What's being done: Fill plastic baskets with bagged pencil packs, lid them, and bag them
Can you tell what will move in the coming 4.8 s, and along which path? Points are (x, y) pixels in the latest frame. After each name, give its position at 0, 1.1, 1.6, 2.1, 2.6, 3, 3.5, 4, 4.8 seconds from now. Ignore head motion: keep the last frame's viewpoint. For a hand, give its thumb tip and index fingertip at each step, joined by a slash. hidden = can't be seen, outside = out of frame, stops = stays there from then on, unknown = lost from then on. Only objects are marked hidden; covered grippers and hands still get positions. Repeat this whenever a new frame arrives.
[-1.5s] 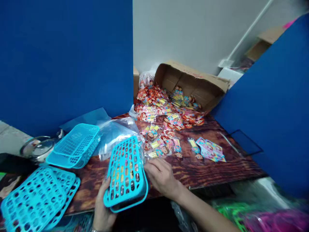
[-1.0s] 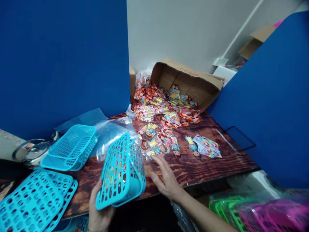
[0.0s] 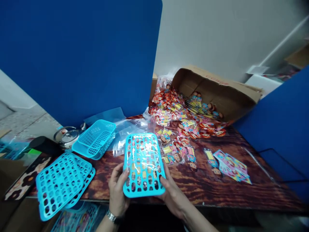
filled blue lidded basket: (143, 165) (143, 163) (136, 162) (136, 159) (140, 159) (140, 159) (138, 158) (140, 159) (140, 157)
clear plastic bag: (134, 132) (134, 132) (132, 130) (134, 127) (136, 143) (136, 142) (135, 144) (136, 143) (138, 150)
left hand: (129, 169)/(125, 164) (118, 178)/(116, 160) (127, 178)/(120, 162) (128, 173)/(121, 160) (127, 169)/(123, 160) (129, 174)/(125, 162) (127, 175)/(121, 162) (127, 174)/(120, 162) (134, 180)/(123, 163)
right hand: (162, 176)/(165, 161) (162, 173)/(159, 156) (158, 173)/(158, 155) (156, 170)/(155, 156) (156, 165)/(155, 158) (156, 175)/(155, 153) (158, 176)/(153, 151) (153, 174)/(158, 150) (154, 171)/(157, 154)

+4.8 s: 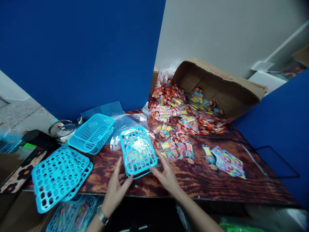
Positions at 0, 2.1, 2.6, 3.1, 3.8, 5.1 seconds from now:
filled blue lidded basket: (138, 151) (131, 149) (134, 153) (136, 148) (136, 148) (137, 151)
pink cartoon label card: hidden (209, 153) (205, 149) (154, 195) (145, 164) (138, 151)
right hand: (152, 166)/(155, 149) (211, 155)/(214, 152) (214, 151)/(215, 151) (163, 185)/(163, 187) (158, 182)/(157, 171) (155, 187)/(147, 177)

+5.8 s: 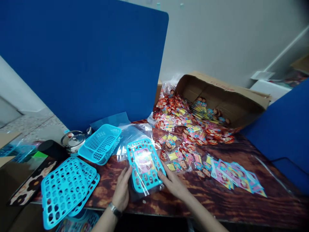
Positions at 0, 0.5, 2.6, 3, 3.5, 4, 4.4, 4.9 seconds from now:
filled blue lidded basket: (146, 166) (148, 166) (155, 158) (176, 170) (168, 178) (134, 179) (125, 182) outside
clear plastic bag: (146, 166) (148, 168) (154, 162) (175, 171) (168, 182) (134, 178) (127, 185) outside
pink cartoon label card: (145, 160) (148, 162) (166, 157) (207, 187) (164, 178) (100, 209) (108, 211) outside
left hand: (132, 165)/(134, 163) (138, 174)/(132, 163) (152, 167)/(152, 161) (205, 201)/(198, 187) (145, 203)/(147, 176) outside/(80, 202) outside outside
right hand: (159, 171)/(159, 157) (163, 179)/(162, 163) (189, 185)/(181, 162) outside/(241, 206) (191, 215)/(179, 189) unknown

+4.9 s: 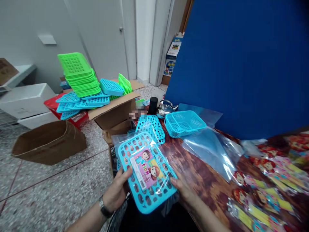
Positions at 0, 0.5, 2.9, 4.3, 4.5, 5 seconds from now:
filled blue lidded basket: (146, 171) (94, 151) hidden hidden hidden hidden
clear plastic bag: (146, 171) (93, 151) hidden hidden hidden hidden
pink cartoon label card: (146, 168) (95, 151) hidden hidden hidden hidden
empty blue basket: (185, 123) (185, 123) (187, 124) (256, 168) stops
bunch of bagged pencil packs: hidden hidden hidden (241, 220) (242, 223) (230, 223)
left hand: (132, 167)/(132, 158) (91, 158)/(90, 150) (162, 148)/(159, 144) (205, 193)/(218, 186) (232, 227)/(248, 228) (215, 202)/(225, 201)
right hand: (172, 176)/(163, 158) (149, 158)/(152, 140) (180, 139)/(180, 134) (253, 218)/(253, 211) (251, 212)/(255, 209) (241, 224)/(230, 206)

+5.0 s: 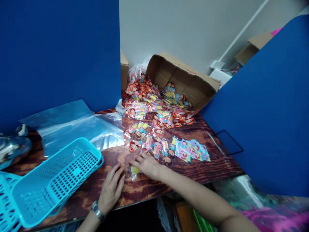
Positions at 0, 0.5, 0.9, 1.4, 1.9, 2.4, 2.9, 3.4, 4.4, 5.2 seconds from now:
bunch of bagged pencil packs: (139, 169) (150, 161) (158, 155) (155, 158) (155, 160) (155, 163) (148, 182) (148, 182) hidden (136, 170)
small pile of bagged pencil packs: (138, 131) (138, 131) (138, 131) (138, 131) (138, 131) (138, 131) (138, 131) (138, 131) (137, 146) (134, 148)
left hand: (122, 177)/(125, 168) (126, 179)/(129, 171) (152, 172)/(157, 161) (143, 184)/(146, 171) (138, 184)/(141, 172) (143, 188)/(145, 175) (133, 180)/(141, 179) (134, 166)/(138, 158) (151, 157)/(145, 154) (130, 176)/(126, 159)
right hand: (139, 165)/(131, 163) (164, 145)/(165, 144) (158, 156)/(158, 152) (153, 162)/(154, 157) (158, 149)/(159, 142) (154, 166)/(153, 157) (153, 181)/(148, 180) (148, 179)/(138, 175) (159, 145)/(152, 145) (141, 178)/(136, 160)

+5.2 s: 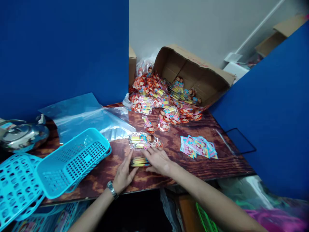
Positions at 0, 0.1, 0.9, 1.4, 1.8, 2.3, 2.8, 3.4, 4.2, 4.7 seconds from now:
bunch of bagged pencil packs: (141, 162) (141, 161) (139, 166) (139, 166) (139, 165) (140, 167) (143, 175) stops
small pile of bagged pencil packs: (140, 139) (140, 139) (140, 139) (140, 139) (140, 139) (140, 139) (139, 142) (140, 142) (140, 134) (150, 141)
left hand: (136, 166)/(132, 150) (136, 166)/(132, 150) (135, 174)/(130, 156) (136, 173)/(129, 154) (135, 173)/(130, 154) (136, 172)/(130, 154) (137, 178)/(139, 170) (137, 179)/(140, 172) stops
right hand: (146, 170)/(141, 152) (151, 166)/(147, 152) (150, 172)/(141, 172) (150, 173)/(141, 173) (150, 170)/(141, 169) (154, 171)/(143, 170) (138, 141)/(137, 133) (138, 142)/(136, 135) (136, 138)/(135, 127) (139, 151)/(137, 148)

